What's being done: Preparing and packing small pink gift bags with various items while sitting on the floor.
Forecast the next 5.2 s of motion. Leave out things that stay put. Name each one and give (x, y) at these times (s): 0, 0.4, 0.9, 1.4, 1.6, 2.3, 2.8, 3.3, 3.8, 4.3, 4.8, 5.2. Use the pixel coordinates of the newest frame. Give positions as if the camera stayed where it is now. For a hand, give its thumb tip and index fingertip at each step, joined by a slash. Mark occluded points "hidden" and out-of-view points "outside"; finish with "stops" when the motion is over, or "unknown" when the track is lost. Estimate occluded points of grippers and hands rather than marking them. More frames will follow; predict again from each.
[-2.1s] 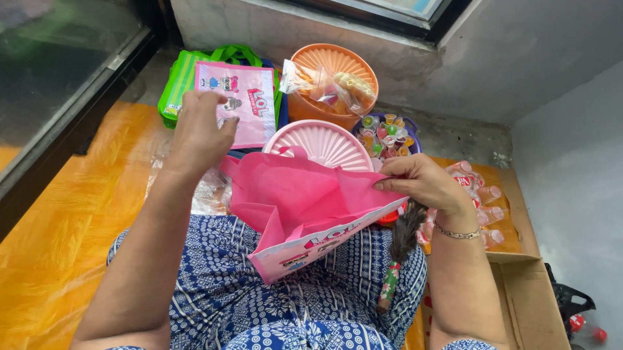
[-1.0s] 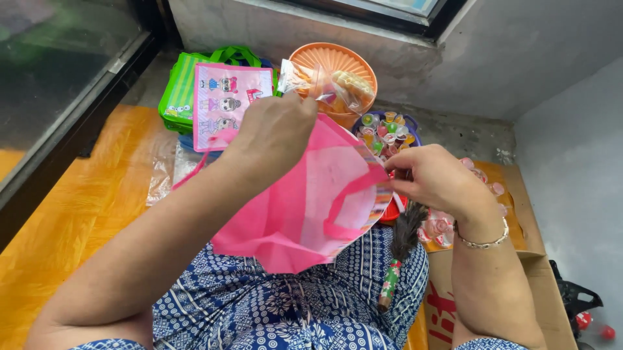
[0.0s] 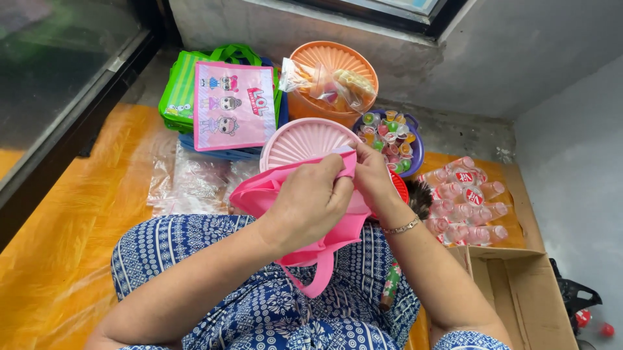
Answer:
pink LOL gift bag with handles: (307, 209) (304, 212) (306, 212) (332, 239) (333, 248) (332, 255) (324, 243) (332, 243) (340, 252) (339, 264) (341, 198) (337, 163)
left hand: (343, 176)/(339, 183) (342, 181)/(341, 188) (262, 158)/(253, 174) (310, 196)/(301, 130) (326, 185)/(322, 178) (317, 211)/(316, 206) (291, 178)/(275, 186) (309, 179)/(297, 183) (332, 206)/(317, 204) (321, 233)/(317, 209) (303, 161)/(308, 167) (302, 108)/(305, 112)
right hand: (335, 155)/(340, 155) (336, 160)/(335, 156) (430, 158)/(422, 128) (389, 159)/(385, 143) (395, 180)/(388, 156) (354, 172)/(351, 159) (382, 207)/(439, 162) (376, 213)/(405, 168) (364, 196)/(366, 174) (366, 206)/(357, 206) (313, 245)/(322, 214) (335, 214)/(346, 205)

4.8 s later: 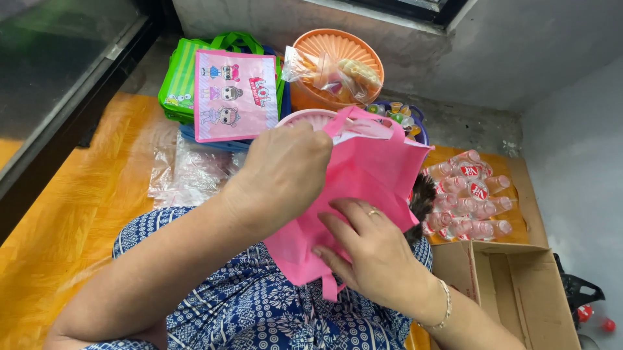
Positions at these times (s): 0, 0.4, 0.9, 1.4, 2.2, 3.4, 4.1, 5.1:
pink LOL gift bag with handles: (346, 194) (341, 157) (331, 169) (336, 169) (342, 180) (349, 179) (348, 165) (347, 174)
clear packet of pale yellow snacks: (358, 74) (358, 74) (358, 74) (358, 74) (358, 74) (451, 117) (343, 169) (339, 152)
left hand: (307, 155)/(312, 161) (306, 100)/(309, 104) (303, 120)/(305, 119) (292, 106)/(305, 94) (313, 137)/(321, 132) (325, 141)/(329, 115) (319, 145)/(330, 111) (314, 152)/(335, 130)
right hand: (317, 242)/(326, 211) (338, 209)/(349, 199) (320, 185)/(316, 160) (325, 193)/(309, 167) (391, 71)/(391, 64) (473, 121)/(444, 97) (351, 172)/(345, 163) (367, 171)/(350, 154)

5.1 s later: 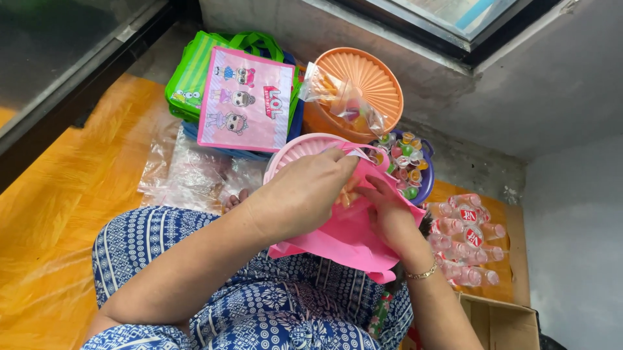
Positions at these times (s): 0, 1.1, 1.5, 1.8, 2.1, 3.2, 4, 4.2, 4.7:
pink LOL gift bag with handles: (350, 216) (345, 219) (327, 212) (332, 214) (340, 217) (316, 192) (326, 184) (328, 185) (331, 183)
clear packet of colorful jelly cups: (356, 110) (359, 108) (351, 105) (378, 97) (439, 151) hidden (332, 130) (318, 153) (322, 160)
left hand: (322, 195)/(347, 174) (311, 211)/(343, 197) (304, 206)/(339, 190) (303, 200)/(328, 196) (310, 192)/(336, 166) (310, 173)/(312, 159) (311, 166)/(319, 151) (296, 151)/(304, 139) (293, 154)/(305, 144)
right hand: (371, 212)/(356, 190) (369, 122)/(382, 107) (342, 98)/(348, 101) (388, 73)/(387, 72) (471, 118)/(469, 118) (333, 146)/(332, 148) (338, 129)/(337, 137) (325, 124)/(332, 133) (331, 154)/(341, 146)

